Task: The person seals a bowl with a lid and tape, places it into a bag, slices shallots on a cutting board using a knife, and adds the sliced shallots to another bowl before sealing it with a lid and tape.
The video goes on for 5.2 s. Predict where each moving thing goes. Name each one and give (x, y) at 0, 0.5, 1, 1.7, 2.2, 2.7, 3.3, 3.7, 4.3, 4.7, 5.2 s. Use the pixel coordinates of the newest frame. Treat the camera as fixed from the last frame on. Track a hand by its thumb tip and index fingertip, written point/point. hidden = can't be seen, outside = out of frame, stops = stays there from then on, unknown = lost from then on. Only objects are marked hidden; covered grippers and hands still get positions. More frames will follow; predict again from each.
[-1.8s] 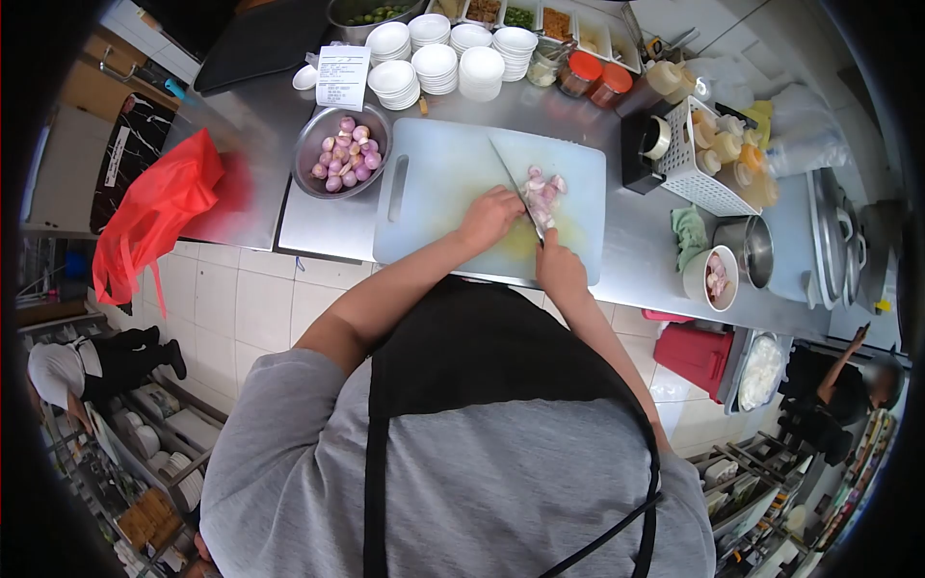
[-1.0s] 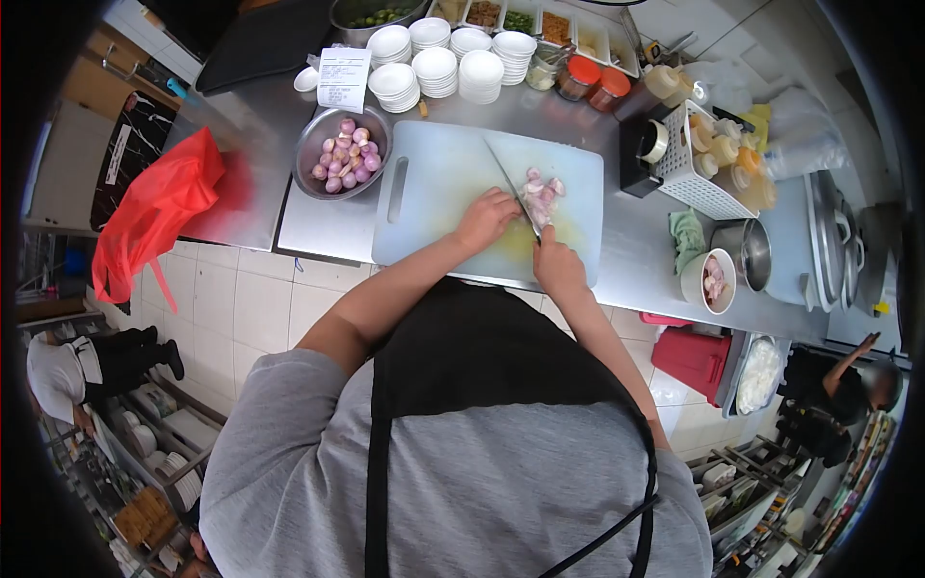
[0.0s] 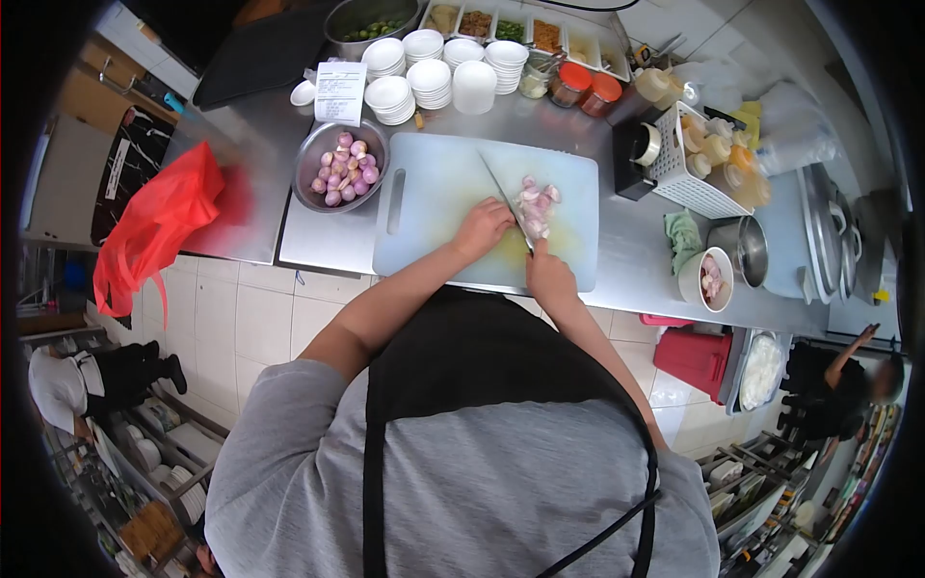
black-handled kitchen knife: (510, 207) (485, 194) (491, 203) stops
white paper bowl of food: (708, 280) (708, 280) (708, 280) (711, 281) (661, 260) (652, 251) (650, 252) (656, 257) (660, 248) (670, 224) (652, 244)
green cleaning cloth: (682, 237) (682, 237) (682, 237) (682, 237) (682, 237) (682, 237) (682, 237) (665, 277) (650, 207) (601, 298) (692, 272)
left hand: (508, 224)/(509, 223) (472, 195)/(478, 185) (506, 179)/(503, 169) (712, 259)/(705, 251) (653, 236)/(649, 237) (644, 220)/(639, 210) (658, 220)/(655, 216) (654, 221)/(650, 219) (628, 221)/(623, 215) (629, 195)/(624, 193) (621, 219)/(612, 217)
right hand: (530, 258)/(541, 252) (504, 245)/(508, 234) (676, 302)/(684, 292) (722, 309)/(724, 292) (700, 278)/(700, 276) (745, 273)/(746, 268) (679, 237)/(678, 233) (695, 282)/(689, 280) (668, 228)/(677, 213) (646, 318)/(637, 312) (794, 231)/(800, 206)

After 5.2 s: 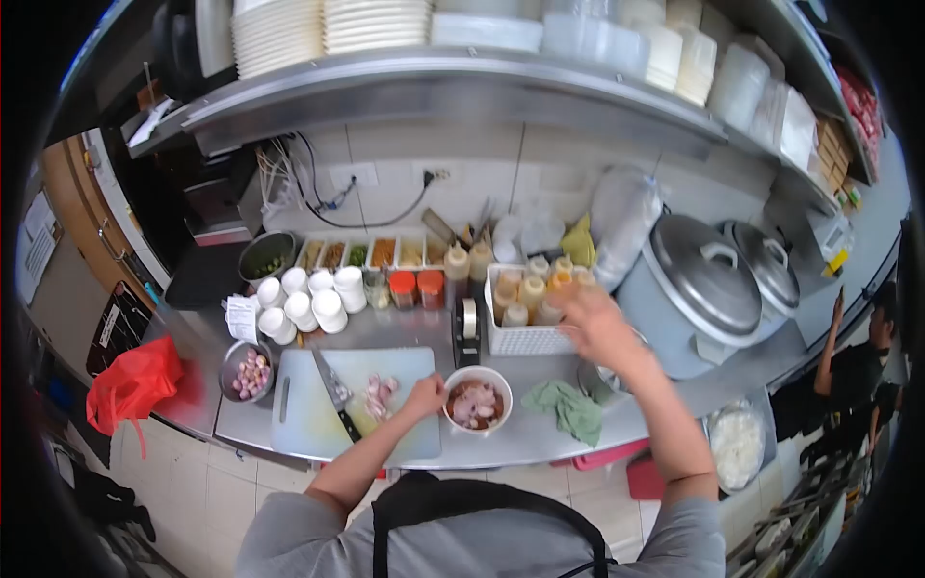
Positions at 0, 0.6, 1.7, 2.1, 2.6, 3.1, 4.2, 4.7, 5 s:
white paper bowl of food: (476, 402) (473, 401) (470, 396) (482, 405) (494, 428) (495, 428) (494, 416) stops
translucent round plastic lid: hidden outside (470, 392) (482, 403) (495, 427) (496, 427) (494, 415) stops
strip of clear tape: hidden hidden hidden hidden hidden hidden (468, 338) (483, 461) (489, 474)
left hand: (446, 389)/(439, 390) (412, 385)/(405, 377) (442, 375)/(444, 368) (459, 381)/(461, 376) (486, 395)/(487, 393) (487, 394)/(486, 393) (464, 357)/(472, 356) (474, 359)/(469, 361) (479, 352)/(477, 353)
right hand: (567, 327)/(556, 301) outside (499, 375)/(500, 371) (509, 386)/(508, 381) (507, 397)/(504, 394) (505, 397)/(504, 395) (467, 337)/(469, 344) (481, 465)/(484, 465) (487, 468)/(491, 475)

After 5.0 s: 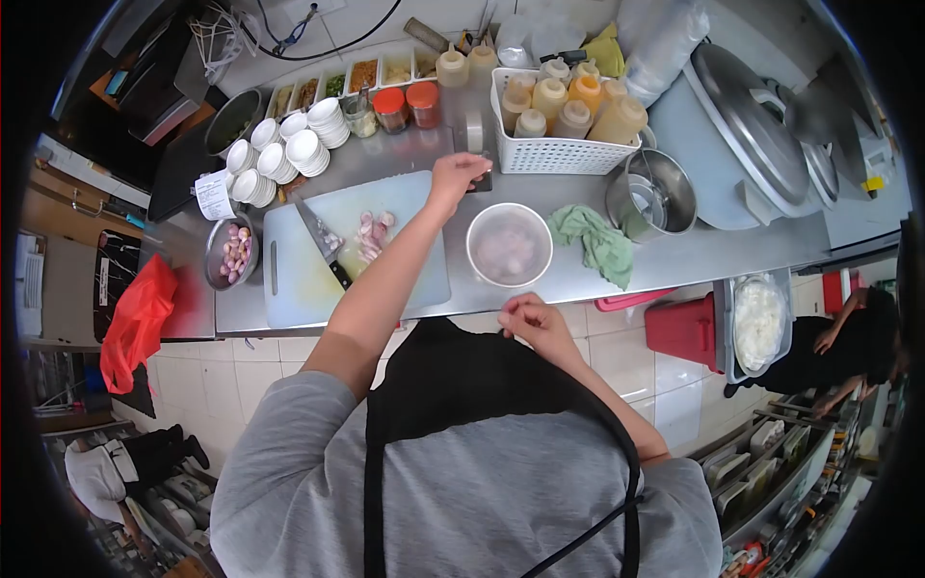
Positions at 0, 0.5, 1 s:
strip of clear tape: (506, 327) (544, 270) (537, 245)
strip of clear tape: (476, 146) (480, 147) (497, 151)
left hand: (487, 169)/(484, 171) (510, 189)/(510, 187) (551, 219)/(554, 210)
right hand: (503, 318)/(508, 328) (537, 284)/(538, 281) (532, 250)/(523, 235)

